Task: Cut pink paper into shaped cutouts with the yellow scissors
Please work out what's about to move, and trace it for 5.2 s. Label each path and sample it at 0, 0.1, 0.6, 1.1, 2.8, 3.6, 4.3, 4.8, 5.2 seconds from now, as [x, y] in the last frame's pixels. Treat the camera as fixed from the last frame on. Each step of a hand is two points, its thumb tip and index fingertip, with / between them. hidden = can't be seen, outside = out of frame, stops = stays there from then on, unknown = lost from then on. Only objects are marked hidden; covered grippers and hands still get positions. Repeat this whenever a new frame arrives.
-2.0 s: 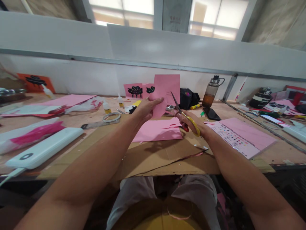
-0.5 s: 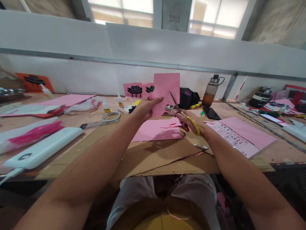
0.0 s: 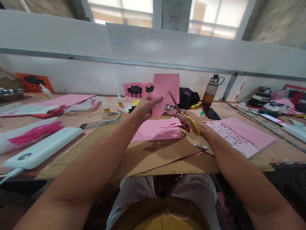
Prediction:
yellow-handled scissors: [180, 111] [180, 111] [180, 111] [179, 114] [178, 115] stops
right hand: [175, 114]/[178, 120] [175, 114]/[178, 120] [175, 115]/[177, 119] [174, 118]/[177, 123] [173, 119]/[181, 126] [174, 120]/[180, 126] [175, 121]/[178, 126] [174, 122]/[178, 126] [175, 122]/[180, 127]

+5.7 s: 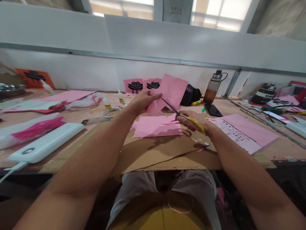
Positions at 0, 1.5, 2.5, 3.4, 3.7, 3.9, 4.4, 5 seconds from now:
left hand: [164, 96]/[162, 95] [164, 96]/[162, 96] [165, 96]/[163, 96] [163, 93]/[160, 97] [164, 93]/[161, 96] [157, 84]/[159, 91] [158, 86]/[158, 92] [164, 92]/[161, 95]

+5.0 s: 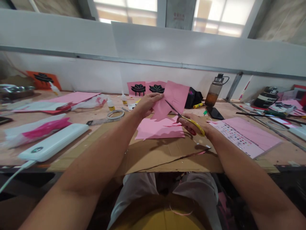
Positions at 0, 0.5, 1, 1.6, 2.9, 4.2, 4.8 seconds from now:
left hand: [166, 95]/[164, 98] [153, 81]/[164, 96] unknown
right hand: [178, 122]/[183, 127] [177, 121]/[182, 125] [178, 122]/[181, 125] [177, 119]/[179, 125] [177, 118]/[185, 127] [177, 115]/[184, 124] [180, 112]/[185, 124]

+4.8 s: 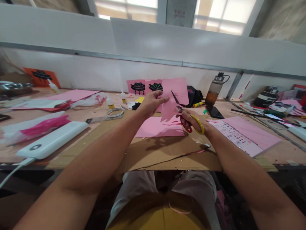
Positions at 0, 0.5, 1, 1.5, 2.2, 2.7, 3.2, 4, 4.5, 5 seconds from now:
left hand: [170, 99]/[167, 95] [171, 102]/[170, 99] [172, 102]/[170, 99] [171, 101]/[169, 97] [172, 103]/[170, 99] [175, 102]/[172, 100] [174, 100]/[171, 100] [174, 100]/[171, 100] [175, 101]/[171, 103] [175, 102]/[172, 104]
right hand: [180, 111]/[184, 123] [179, 110]/[183, 120] [180, 110]/[182, 119] [180, 113]/[184, 126] [182, 120]/[186, 127] [181, 116]/[187, 126] [181, 116]/[188, 128] stops

